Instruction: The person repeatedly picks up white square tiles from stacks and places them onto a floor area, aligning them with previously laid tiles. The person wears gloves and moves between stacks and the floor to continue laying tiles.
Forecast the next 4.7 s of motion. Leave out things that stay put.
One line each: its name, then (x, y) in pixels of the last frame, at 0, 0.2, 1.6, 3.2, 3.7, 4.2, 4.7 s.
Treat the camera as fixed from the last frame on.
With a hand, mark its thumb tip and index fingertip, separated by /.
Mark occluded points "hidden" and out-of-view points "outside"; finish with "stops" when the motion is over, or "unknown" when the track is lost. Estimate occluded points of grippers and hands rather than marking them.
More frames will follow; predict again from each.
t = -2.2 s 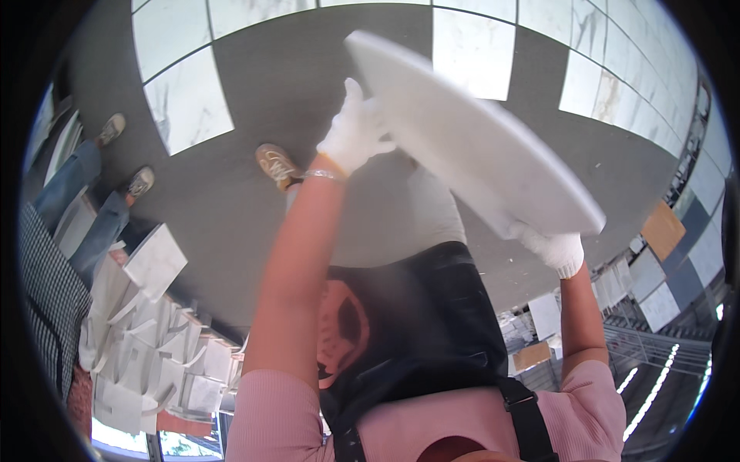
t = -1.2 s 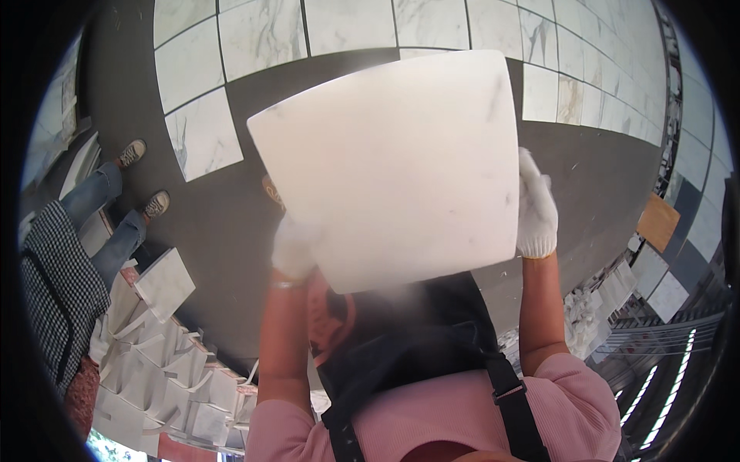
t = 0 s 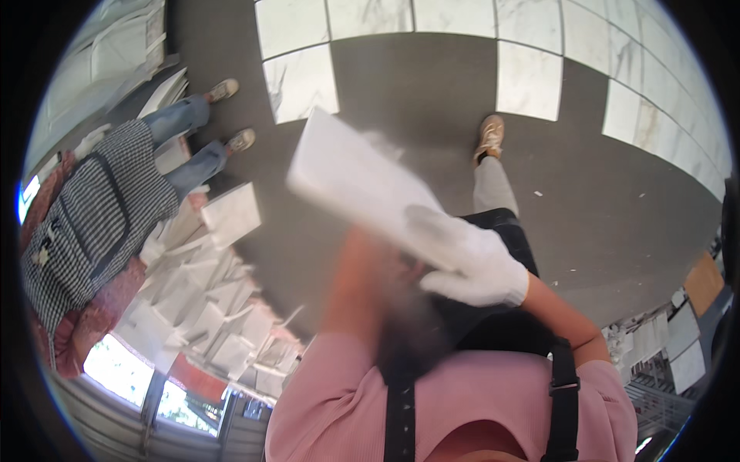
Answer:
white square marble tile with faint specks: (372, 191) (350, 208) (408, 122) (300, 183) (268, 189) (224, 216) (190, 274)
left hand: (342, 143)/(366, 134) (344, 157)/(367, 153) (342, 125)/(351, 126) (248, 217)/(254, 203) (217, 219)/(234, 200) (210, 236)/(225, 214) (193, 269)/(203, 237)
right hand: (430, 280)/(418, 221) (384, 311)/(354, 267) (459, 119)/(458, 119) (392, 135)/(389, 133) (333, 166)/(345, 169) (184, 228)/(206, 205) (86, 309)/(98, 262)

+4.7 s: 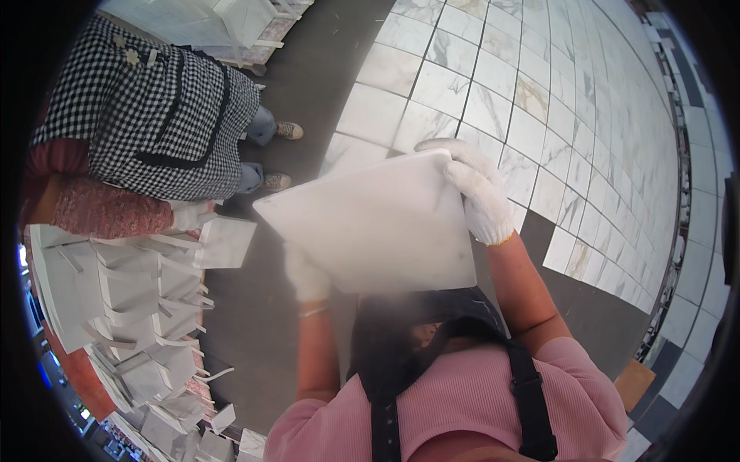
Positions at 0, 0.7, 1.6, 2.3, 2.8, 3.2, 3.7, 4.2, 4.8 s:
white square marble tile with faint specks: (382, 225) (342, 234) (315, 253) (337, 275) (341, 320) (321, 371) (274, 418) (277, 453) (218, 417)
left hand: (285, 242)/(295, 225) (275, 268)/(288, 252) (273, 304)/(286, 285) (288, 345)/(299, 311) (316, 395)/(320, 358) (326, 404)/(324, 392) (296, 434)/(295, 423) (288, 448)/(286, 436) (275, 459)/(274, 449)
right hand: (452, 162)/(423, 153) (329, 95)/(313, 130) (343, 182)/(338, 179) (351, 190)/(345, 195) (324, 245)/(328, 253) (303, 343)/(303, 337) (262, 417)/(264, 411) (249, 451)/(254, 451) (210, 417)/(208, 411)

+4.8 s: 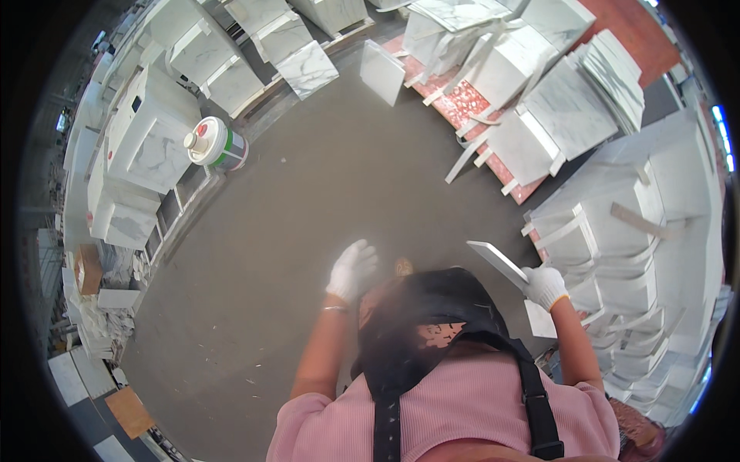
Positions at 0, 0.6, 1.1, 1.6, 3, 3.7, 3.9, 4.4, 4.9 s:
white square marble tile with faint specks: (504, 266) (478, 173) (519, 229) (482, 390) outside outside outside outside outside
left hand: (353, 247)/(363, 244) (342, 167)/(343, 174) (397, 109)/(394, 116) (503, 324)/(498, 327) (551, 457)/(539, 458) (580, 458)/(558, 461) (574, 456)/(555, 458) (523, 449)/(515, 448) (505, 447)/(500, 441)
right hand: (526, 282)/(528, 280) (497, 204)/(495, 205) (490, 256)/(496, 255) (445, 416)/(449, 410) outside outside outside outside outside

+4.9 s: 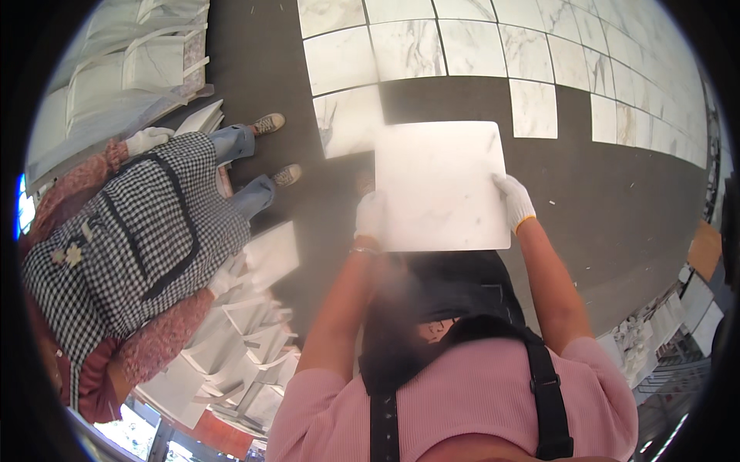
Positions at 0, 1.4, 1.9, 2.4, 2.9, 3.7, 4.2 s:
white square marble tile with faint specks: (441, 186) (416, 115) stops
left hand: (382, 194)/(386, 200) (388, 126)/(383, 131) (385, 129)/(381, 134) (385, 127)/(380, 131) (386, 129)/(381, 132) (362, 249)/(357, 249) (344, 273)/(344, 269)
right hand: (496, 176)/(488, 180) (448, 113)/(449, 113) (448, 115)/(452, 115) (447, 114)/(452, 115) (447, 116)/(456, 116) (438, 207)/(445, 207) (504, 199)/(504, 202)

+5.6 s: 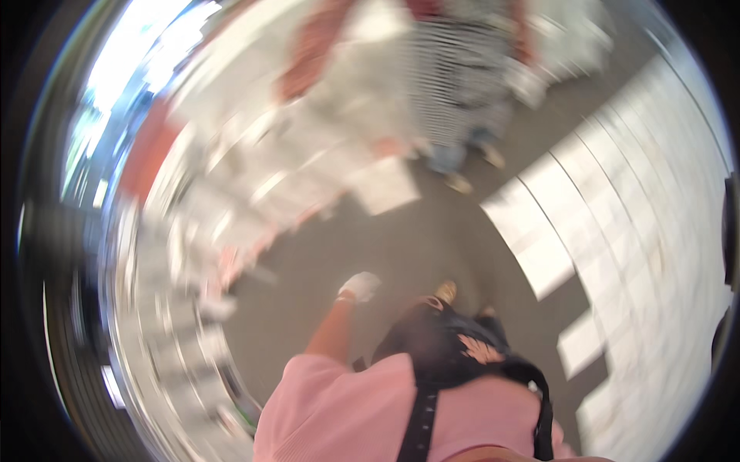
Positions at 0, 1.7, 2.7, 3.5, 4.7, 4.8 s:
left hand: (374, 289)/(375, 287) (299, 385)/(301, 385) (193, 332)/(193, 333) (179, 282)/(181, 285) (175, 260)/(181, 263) (174, 259)/(180, 261)
right hand: (507, 379)/(511, 378) (340, 271)/(343, 269) (258, 262)/(258, 261) (189, 254)/(192, 255) (185, 247)/(188, 252) (184, 241)/(187, 245)

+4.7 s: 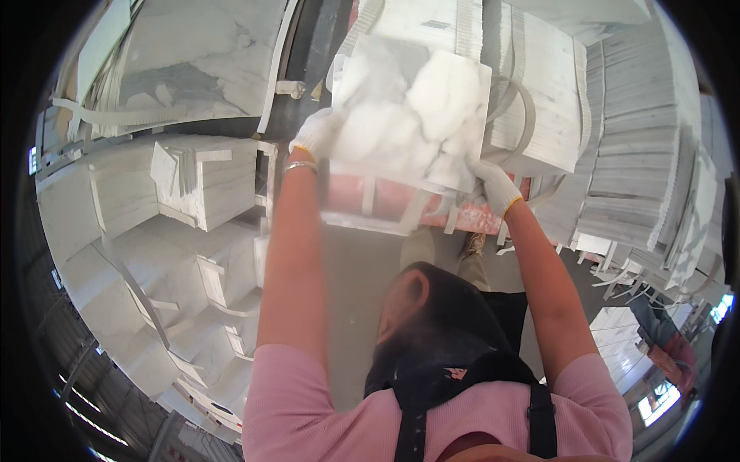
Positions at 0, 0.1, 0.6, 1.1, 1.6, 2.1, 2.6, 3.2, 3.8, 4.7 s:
square marble tile with cloudy grey patches: (410, 113) (412, 114) (471, 249) (518, 293) (553, 331) (561, 360) (536, 357) (534, 366) (500, 347) (513, 343)
left hand: (343, 109)/(340, 115) (348, 110)/(350, 113) (406, 270)/(414, 270) (455, 303)/(463, 296) (500, 322)/(504, 310) (523, 343)/(525, 320) (501, 321)/(502, 297) (433, 206)/(439, 192) (444, 179)/(445, 175) (415, 172)/(416, 165)
right hand: (473, 157)/(462, 166) (478, 130)/(464, 137) (540, 243)/(525, 245) (554, 305)/(542, 300) (571, 341)/(562, 329) (562, 371)/(556, 361) (529, 371)/(528, 361) (507, 364)/(509, 354) (491, 375)/(493, 362) (509, 371)/(510, 357)

